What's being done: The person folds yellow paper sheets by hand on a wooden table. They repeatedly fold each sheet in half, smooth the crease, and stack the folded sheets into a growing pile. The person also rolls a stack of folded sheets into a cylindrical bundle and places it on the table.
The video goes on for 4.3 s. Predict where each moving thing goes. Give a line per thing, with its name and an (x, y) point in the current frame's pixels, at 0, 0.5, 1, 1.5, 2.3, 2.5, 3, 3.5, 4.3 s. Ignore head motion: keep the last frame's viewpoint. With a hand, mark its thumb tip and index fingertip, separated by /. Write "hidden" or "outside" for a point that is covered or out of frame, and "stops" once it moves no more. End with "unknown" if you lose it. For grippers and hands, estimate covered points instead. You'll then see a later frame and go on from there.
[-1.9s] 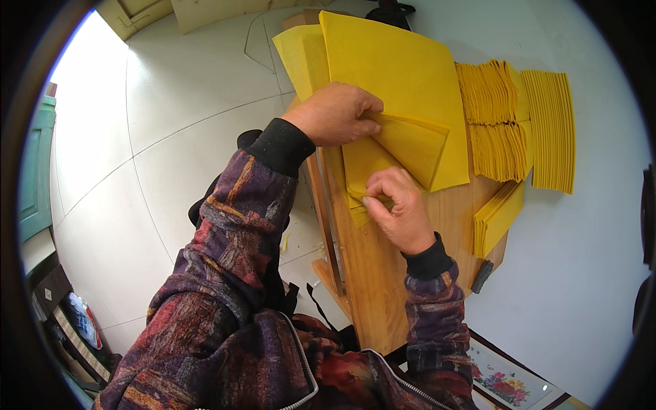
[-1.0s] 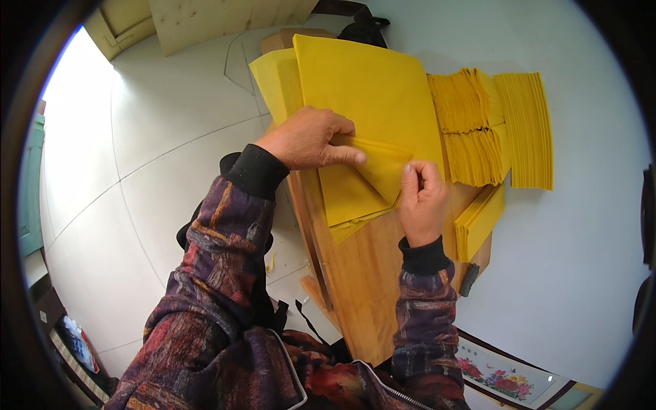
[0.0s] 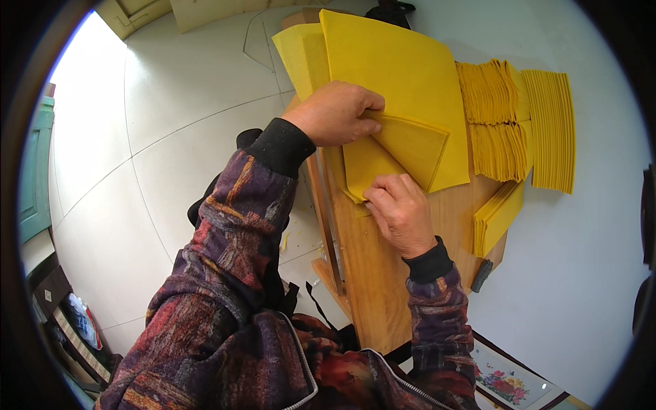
right hand: (370, 204)/(373, 197) (372, 202)/(378, 198) (373, 200)/(374, 197) (376, 201)/(374, 198) (373, 197)/(376, 197) (378, 192)/(379, 193) (408, 178)/(410, 179) (429, 167)/(432, 165) (371, 207)/(373, 195)

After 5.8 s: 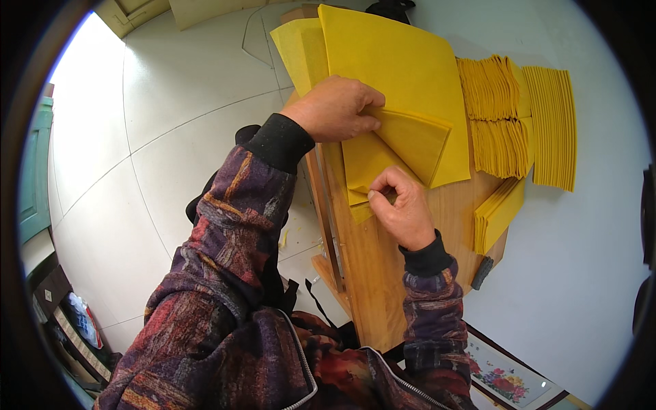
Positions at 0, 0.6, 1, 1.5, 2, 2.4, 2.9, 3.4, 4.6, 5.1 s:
left hand: (374, 123)/(364, 113) (378, 118)/(368, 107) (357, 110)/(349, 103) (361, 109)/(350, 98) (374, 109)/(367, 100) (377, 116)/(369, 105) (378, 117)/(369, 107) (379, 121)/(373, 110) (382, 124)/(366, 115) (365, 126)/(364, 114)
right hand: (376, 195)/(379, 193) (380, 191)/(383, 182) (433, 245)/(434, 246) (469, 276)/(471, 278) (395, 228)/(399, 215) (372, 200)/(375, 190) (377, 197)/(380, 194) (380, 194)/(384, 191) (424, 151)/(429, 156) (411, 159)/(435, 137)

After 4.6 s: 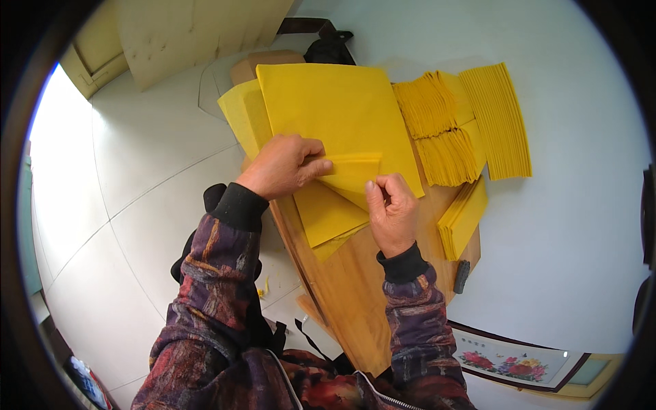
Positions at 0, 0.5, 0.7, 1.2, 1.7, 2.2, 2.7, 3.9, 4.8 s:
bunch of yellow paper sheets: (340, 143) (338, 143) (340, 142) (416, 265) (396, 298) (400, 301) (396, 301) (386, 300) (375, 308)
left hand: (327, 169)/(312, 163) (313, 172)/(310, 161) (313, 169)/(314, 157) (335, 230)/(354, 231) (339, 301)/(346, 300) (336, 292)/(339, 292) (336, 311)/(348, 306) (340, 328)/(340, 312) (327, 326)/(338, 315)
right hand: (369, 184)/(374, 188) (360, 193)/(379, 167) (360, 195)/(366, 177) (421, 313)/(431, 311) (392, 348)/(395, 344) (367, 353)/(370, 350) (370, 346)/(370, 342) (344, 338)/(357, 329) (353, 343)/(361, 330)

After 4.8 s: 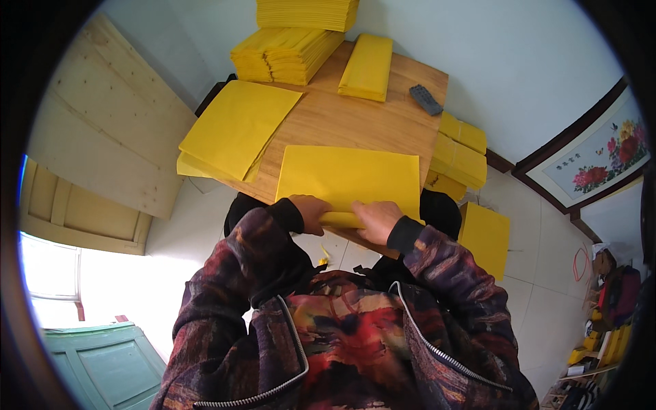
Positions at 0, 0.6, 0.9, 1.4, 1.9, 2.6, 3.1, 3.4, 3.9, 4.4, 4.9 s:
bunch of yellow paper sheets: (350, 188) (352, 202) (348, 210) (342, 204) (347, 213) (334, 215) (336, 224) (341, 226) (330, 237) (331, 237) (338, 233)
left hand: (321, 231)/(325, 217) (329, 226)/(329, 208) (325, 229)/(328, 213) (321, 214)/(325, 204) (314, 225)/(318, 210) (312, 220)/(318, 204) (307, 227)/(316, 212) (305, 241)/(319, 224) (283, 257)/(288, 246) (289, 262)/(295, 246) (295, 257)/(299, 240)
right hand: (361, 231)/(362, 216) (368, 234)/(367, 220) (368, 238)/(368, 219) (368, 240)/(367, 220) (373, 232)/(375, 203) (367, 250)/(365, 232) (367, 258)/(365, 246) (377, 243)/(380, 223) (386, 241)/(387, 227) (388, 230)/(391, 220) (392, 230)/(391, 218)

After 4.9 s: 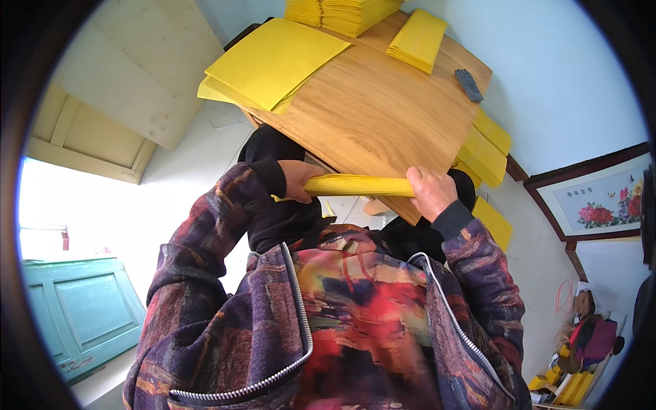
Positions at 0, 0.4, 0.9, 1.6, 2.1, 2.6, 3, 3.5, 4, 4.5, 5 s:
bunch of yellow paper sheets: (359, 186) (356, 182) (358, 181) (351, 158) (395, 90) (393, 114) (394, 113) (342, 96) (338, 116) (350, 146) (353, 146)
left hand: (308, 202)/(315, 185) (303, 180)/(311, 163) (307, 190)/(311, 171) (303, 146)/(308, 115) (404, 156)/(402, 141) (399, 162)/(393, 148) (399, 161)/(393, 147) (387, 140)/(384, 135) (364, 113)/(363, 117) (343, 115)/(348, 114) (327, 117)/(339, 111)
right hand: (413, 196)/(416, 183) (403, 211)/(413, 194) (411, 197)/(416, 184) (405, 201)/(414, 187) (356, 170)/(357, 146) (355, 164)/(362, 140) (357, 162)/(363, 142) (366, 190)/(369, 171) (370, 197)/(378, 182) (381, 221)/(378, 210) (397, 216)/(390, 204)

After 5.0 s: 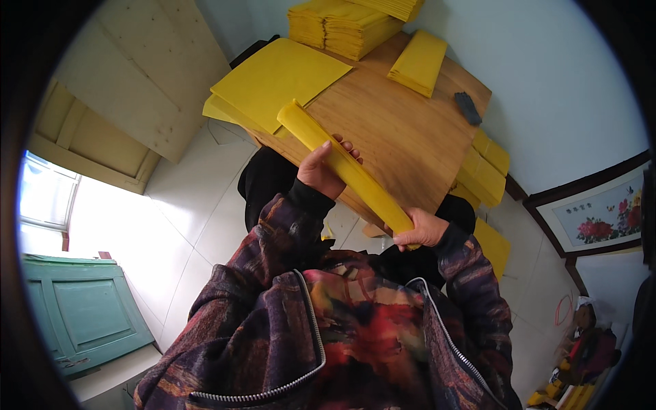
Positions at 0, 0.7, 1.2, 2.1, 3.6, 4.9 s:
bunch of yellow paper sheets: (352, 172) (351, 172) (355, 173) (383, 156) stops
left hand: (327, 144)/(339, 138) (333, 144)/(338, 144) (340, 162)/(344, 149) (346, 156)/(355, 150) (347, 213)/(353, 187) (336, 222)/(350, 202)
right hand: (394, 241)/(388, 228) (368, 204)/(378, 181) (372, 196)/(376, 189) (411, 149)/(415, 149) (421, 118)/(424, 107) (422, 200)/(420, 193)

